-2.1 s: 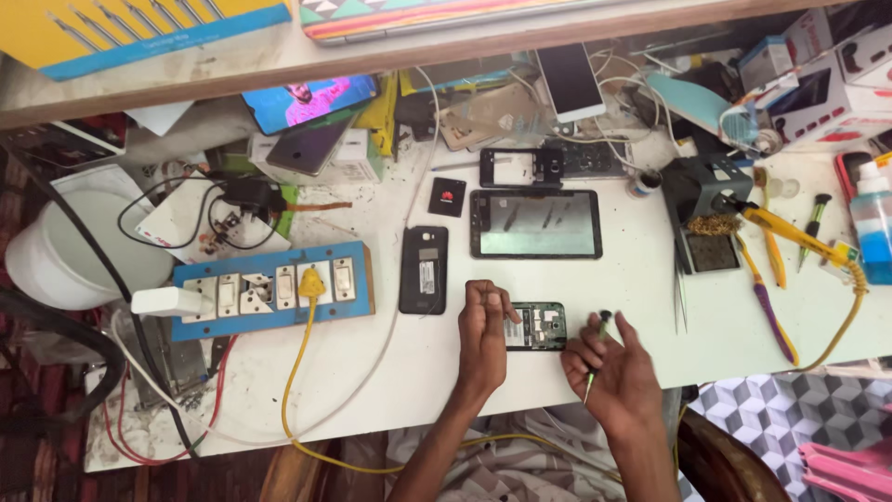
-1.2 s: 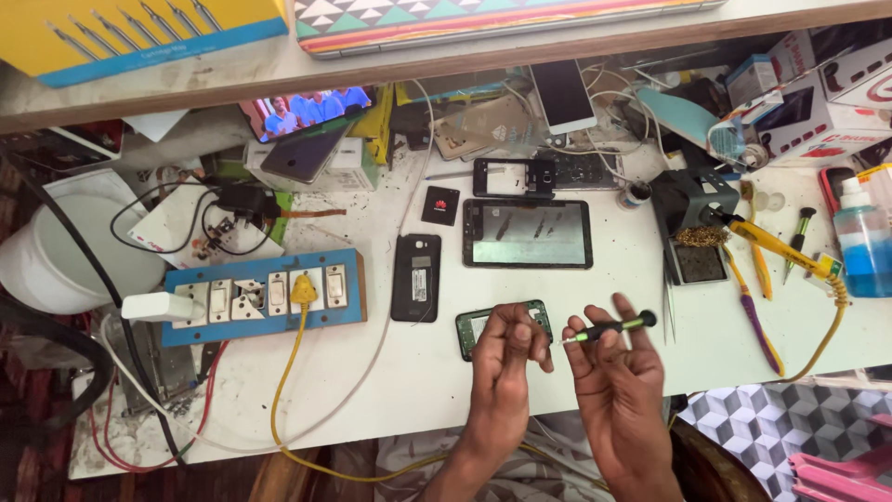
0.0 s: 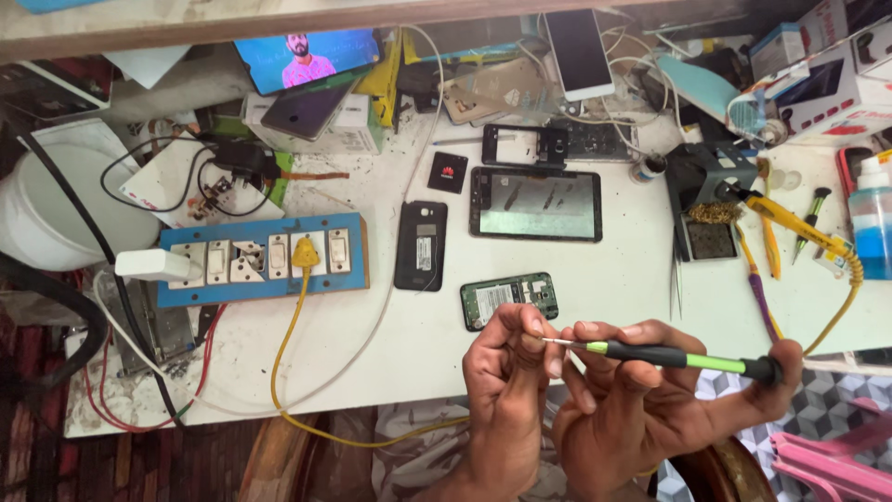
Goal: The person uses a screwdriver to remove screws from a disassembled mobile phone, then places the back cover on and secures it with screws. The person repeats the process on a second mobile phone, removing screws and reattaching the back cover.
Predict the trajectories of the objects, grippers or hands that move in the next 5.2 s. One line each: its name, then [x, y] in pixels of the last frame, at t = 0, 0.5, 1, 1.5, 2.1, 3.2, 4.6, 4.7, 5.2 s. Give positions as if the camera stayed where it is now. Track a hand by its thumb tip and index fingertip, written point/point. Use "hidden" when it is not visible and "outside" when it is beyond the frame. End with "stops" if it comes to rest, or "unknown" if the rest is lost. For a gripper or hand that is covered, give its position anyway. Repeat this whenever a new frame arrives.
black and green precision screwdriver: [663, 357] [657, 344] [636, 323] [585, 303] [611, 295] [615, 305] [611, 299] stops
left hand: [538, 329]/[548, 337] [538, 321]/[541, 323] [557, 317]/[556, 314] [549, 292]/[547, 268] [500, 330]/[491, 296] [503, 310]/[524, 292] [448, 335]/[466, 307] [452, 331]/[465, 304] [452, 329]/[465, 305]
right hand: [634, 356]/[760, 361] [633, 351]/[758, 352] [634, 329]/[688, 315] [593, 299]/[583, 299] [619, 290]/[633, 297] [617, 299]/[655, 296] [612, 294]/[657, 289] stops

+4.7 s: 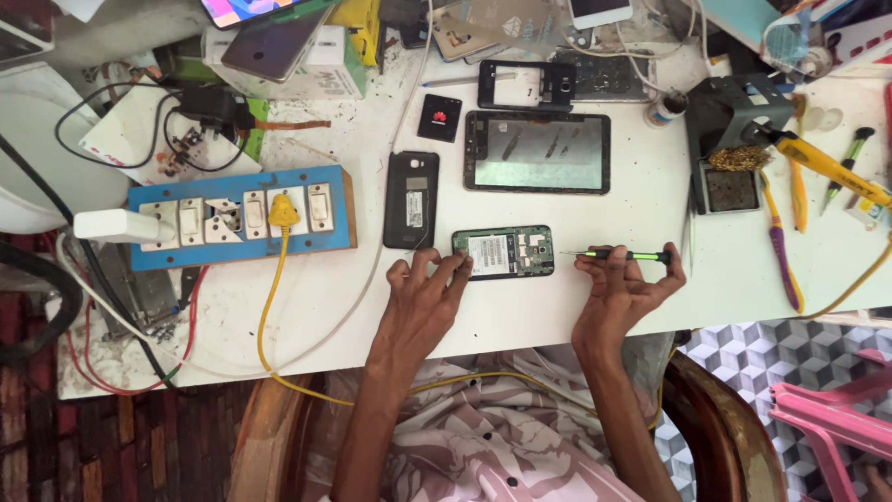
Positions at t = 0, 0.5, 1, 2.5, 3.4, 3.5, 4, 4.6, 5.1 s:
black and green precision screwdriver: [617, 255] [618, 251] [622, 250] [622, 268] [633, 263] [633, 264] [632, 259] [619, 265] [614, 263]
left hand: [450, 289]/[464, 261] [451, 287]/[463, 262] [455, 291]/[477, 260] [452, 287]/[461, 276] [522, 259]/[538, 248] [520, 259]/[535, 246] [502, 262]/[532, 241] [502, 268]/[536, 253] [530, 254]/[543, 249]
right hand: [618, 249]/[665, 242] [620, 246]/[665, 239] [623, 247]/[671, 242] [621, 258]/[678, 254] [632, 257]/[698, 263] [630, 256]/[698, 263] [632, 250]/[703, 252] [604, 255]/[682, 255] [599, 256]/[665, 253]

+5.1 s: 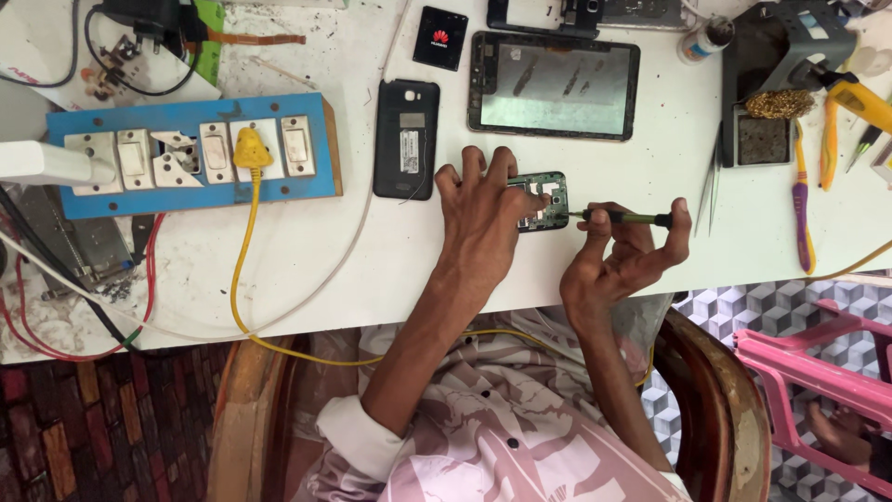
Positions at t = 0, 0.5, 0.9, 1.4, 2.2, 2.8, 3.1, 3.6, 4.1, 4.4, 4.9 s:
black and green precision screwdriver: [620, 218] [621, 215] [616, 216] [607, 214] [598, 190] [595, 183] [592, 179] [574, 188] [579, 180] [585, 166] [578, 170]
left hand: [532, 206]/[545, 200] [526, 206]/[542, 204] [526, 211]/[543, 206] [524, 209]/[542, 206] [583, 206]/[597, 196] [580, 203]/[594, 182] [567, 194]/[589, 190] [546, 199]/[558, 200] [566, 194]/[574, 184] [561, 195]/[576, 191] [548, 200]/[547, 200]
right hand: [604, 209]/[677, 208] [605, 208]/[679, 204] [601, 210]/[668, 205] [592, 211]/[657, 196] [610, 206]/[616, 177] [607, 165]/[613, 176] [606, 172]/[602, 186] [583, 187]/[579, 202] [584, 176]/[586, 184] [579, 184]/[591, 177] [589, 168]/[597, 165]

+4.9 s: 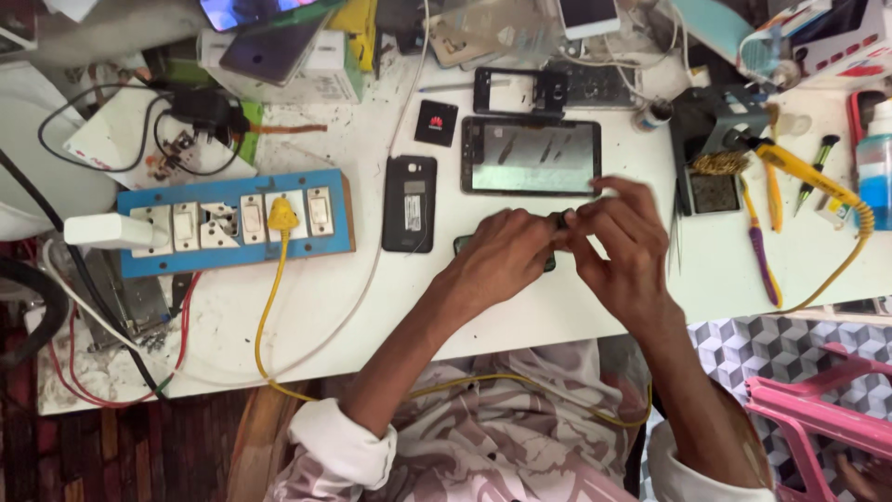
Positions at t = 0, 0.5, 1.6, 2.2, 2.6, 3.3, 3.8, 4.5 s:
black and green precision screwdriver: [559, 223] [573, 234] [573, 249] [570, 257] [564, 252] [558, 243] [564, 250] [570, 255]
left hand: [538, 252]/[537, 252] [557, 264]/[567, 210] [560, 258]/[584, 240] [545, 269]/[573, 248] [552, 264]/[564, 248] [540, 256]/[551, 245] [538, 271]/[559, 255] [541, 259]/[570, 250]
right hand: [569, 221]/[574, 218] [574, 234]/[580, 239] [602, 261]/[587, 245] [585, 260]/[585, 267] [576, 264]/[570, 253] [567, 247]/[566, 247] [582, 260]/[571, 250] [573, 256]/[582, 263]

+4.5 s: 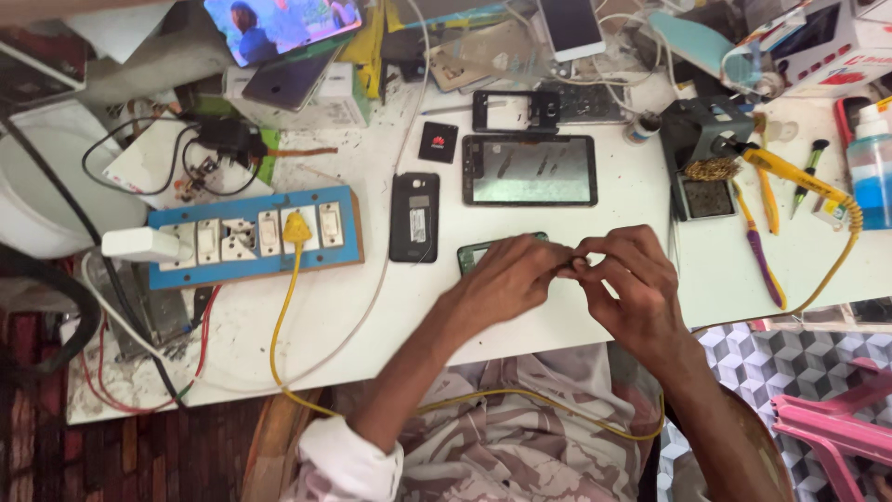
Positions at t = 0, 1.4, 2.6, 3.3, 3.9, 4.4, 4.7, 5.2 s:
black and green precision screwdriver: [573, 264] [419, 230] [655, 278] [613, 257] [603, 261] [599, 260] [602, 262] [563, 259]
opened phone with green circuit board: [505, 259] [473, 282] [503, 286] [501, 266] stops
left hand: [546, 270]/[573, 260] [406, 221]/[417, 209] [527, 317]/[519, 274] [518, 298]/[528, 276] [521, 300]/[525, 283] [521, 302]/[526, 282] [520, 304]/[525, 284] [551, 299]/[546, 254]
right hand: [576, 265]/[584, 271] [511, 306]/[515, 287] [638, 268]/[637, 257] [589, 260]/[661, 242] [579, 258]/[646, 242] [579, 260]/[644, 239] [580, 262]/[647, 242] [570, 262]/[582, 236]

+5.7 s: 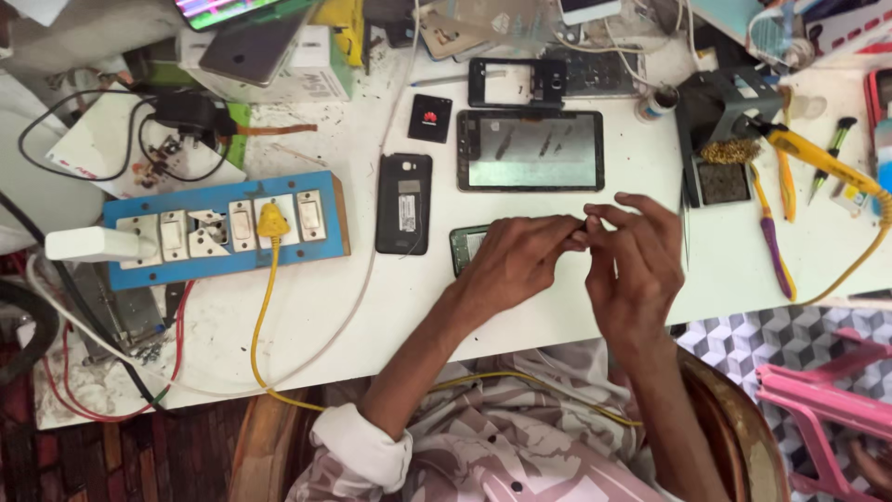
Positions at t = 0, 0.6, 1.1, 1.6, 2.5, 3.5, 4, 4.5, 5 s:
black and green precision screwdriver: [583, 226] [574, 224] [572, 220] [570, 227] [585, 216] [579, 232] [591, 227] [576, 232] [564, 227]
opened phone with green circuit board: [500, 248] [501, 247] [503, 247] [504, 246] [504, 247] [503, 242] [500, 239] [501, 237] [526, 240]
left hand: [567, 243]/[583, 225] [560, 240]/[566, 231] [560, 240]/[560, 232] [560, 242]/[565, 224] [544, 232]/[578, 227] [540, 241]/[565, 232] [543, 239]/[578, 216] [463, 283]/[459, 254] [486, 292]/[488, 267]
right hand: [594, 221]/[590, 233] [572, 228]/[582, 231] [582, 217]/[580, 224] [583, 221]/[583, 225] [573, 217]/[597, 232] [581, 235]/[589, 242] [594, 227]/[612, 243] [577, 229]/[611, 225] [573, 227]/[619, 217]

